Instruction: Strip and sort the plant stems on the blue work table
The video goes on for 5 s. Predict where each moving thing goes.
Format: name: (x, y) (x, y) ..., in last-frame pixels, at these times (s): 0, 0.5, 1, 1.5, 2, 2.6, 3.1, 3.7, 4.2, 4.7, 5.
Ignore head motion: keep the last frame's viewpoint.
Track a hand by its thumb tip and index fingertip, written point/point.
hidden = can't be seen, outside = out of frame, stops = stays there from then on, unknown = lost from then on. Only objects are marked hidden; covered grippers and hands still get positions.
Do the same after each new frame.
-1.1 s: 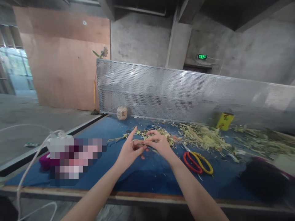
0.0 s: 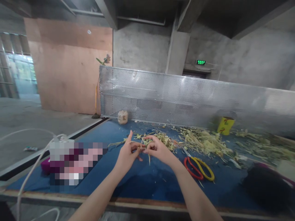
thin pale green plant stem: (146, 149) (143, 147) (143, 148) (142, 148) (140, 146) (144, 149) (145, 148) (143, 148) (142, 147) (145, 147) (147, 149)
left hand: (145, 147)/(132, 130) (144, 145)/(129, 130) (145, 148)/(133, 132) (141, 145)/(126, 130) (136, 142)/(121, 129) (144, 150)/(134, 134) (145, 150)/(132, 134) (145, 149)/(131, 131) (144, 147)/(130, 131) (146, 148)/(133, 133) (147, 153)/(135, 133)
right hand: (144, 151)/(144, 140) (148, 144)/(143, 138) (144, 151)/(144, 154) (143, 146)/(143, 152) (141, 148)/(141, 155) (143, 146)/(144, 149) (146, 142)/(145, 145) (144, 144)/(144, 139) (146, 145)/(141, 140) (146, 144)/(144, 147) (146, 144)/(144, 148)

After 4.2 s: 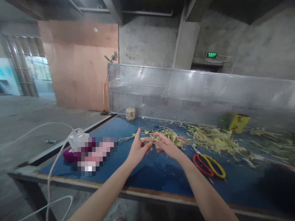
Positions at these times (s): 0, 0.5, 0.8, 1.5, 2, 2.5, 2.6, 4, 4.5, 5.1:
thin pale green plant stem: (151, 141) (155, 142) (157, 144) (153, 140) (150, 143) (148, 140) (148, 141) (151, 141) stops
left hand: (154, 142)/(139, 127) (155, 142)/(142, 128) (157, 147)/(144, 129) (153, 139)/(141, 130) (152, 142)/(143, 133) (151, 141)/(144, 133) (151, 140)/(143, 131) stops
right hand: (155, 140)/(150, 135) (155, 139)/(154, 141) (156, 139)/(154, 143) (154, 141)/(153, 135) (156, 149)/(150, 147) (153, 147)/(147, 149) (153, 143)/(149, 145) (154, 144)/(153, 144) (153, 142)/(154, 145) (155, 139)/(156, 137)

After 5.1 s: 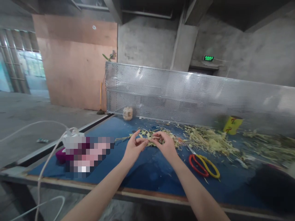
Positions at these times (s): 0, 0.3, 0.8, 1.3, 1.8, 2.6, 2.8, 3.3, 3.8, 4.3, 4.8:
left hand: (149, 140)/(141, 130) (150, 142)/(140, 131) (150, 143)/(141, 129) (152, 145)/(141, 130) (153, 146)/(143, 131) (152, 147)/(146, 132) (153, 146)/(146, 132) (150, 145)/(147, 136) (153, 144)/(153, 139) (149, 141)/(148, 135) (149, 142)/(145, 133)
right hand: (151, 139)/(153, 137) (151, 142)/(148, 143) (151, 144)/(150, 136) (151, 142)/(152, 144) (154, 144)/(156, 147) (155, 147)/(156, 149) (152, 146)/(149, 143) (148, 149)/(141, 137) (149, 150)/(144, 134) (149, 145)/(153, 127) (148, 144)/(150, 147)

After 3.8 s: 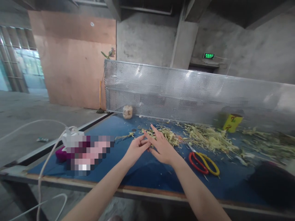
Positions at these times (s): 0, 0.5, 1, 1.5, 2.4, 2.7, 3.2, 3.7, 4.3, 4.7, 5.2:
thin pale green plant stem: (147, 141) (147, 141) (148, 140) (146, 139) (149, 141) (152, 140) (149, 146) (148, 139) (151, 144) stops
left hand: (153, 143)/(153, 137) (149, 139)/(148, 133) (149, 140)/(145, 131) (145, 136)/(140, 129) (150, 142)/(138, 127) (152, 145)/(143, 132) (149, 139)/(139, 125) (144, 134)/(135, 128) (152, 140)/(137, 129) (153, 140)/(145, 127) (153, 142)/(141, 126)
right hand: (149, 148)/(144, 132) (149, 143)/(153, 125) (149, 142)/(150, 145) (150, 145)/(153, 149) (148, 143)/(148, 140) (152, 137)/(152, 138) (149, 141)/(150, 145) (152, 135)/(148, 139) (152, 139)/(149, 140) (157, 133)/(153, 137) (151, 141)/(149, 133)

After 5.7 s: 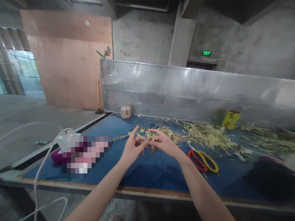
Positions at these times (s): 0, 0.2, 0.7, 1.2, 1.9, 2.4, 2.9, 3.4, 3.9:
thin pale green plant stem: (149, 144) (148, 143) (152, 144) (145, 141) (148, 139) (143, 142) (147, 140) (148, 147) (151, 127)
left hand: (149, 141)/(138, 125) (148, 140)/(138, 126) (150, 144)/(135, 125) (147, 144)/(130, 126) (147, 140)/(127, 127) (143, 137)/(124, 125) (148, 143)/(131, 126) (150, 150)/(139, 136) (156, 131)/(141, 120)
right hand: (149, 143)/(148, 131) (150, 141)/(148, 129) (148, 143)/(144, 142) (148, 143)/(147, 145) (148, 141)/(150, 142) (146, 146)/(144, 148) (148, 138)/(146, 140) (145, 144)/(147, 145) (154, 128)/(155, 129)

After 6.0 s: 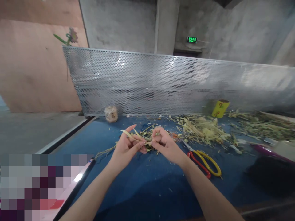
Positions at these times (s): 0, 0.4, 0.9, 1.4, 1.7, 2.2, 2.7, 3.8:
left hand: (146, 143)/(136, 125) (140, 139)/(135, 129) (142, 141)/(134, 131) (142, 141)/(135, 131) (145, 142)/(137, 129) (143, 142)/(138, 129) (145, 147)/(143, 132) (143, 144)/(133, 126)
right hand: (152, 141)/(153, 139) (152, 144)/(146, 139) (146, 148)/(142, 148) (149, 148)/(144, 148) (148, 145)/(148, 148) (146, 150)/(144, 151) (145, 151)/(146, 154) (145, 141)/(148, 141)

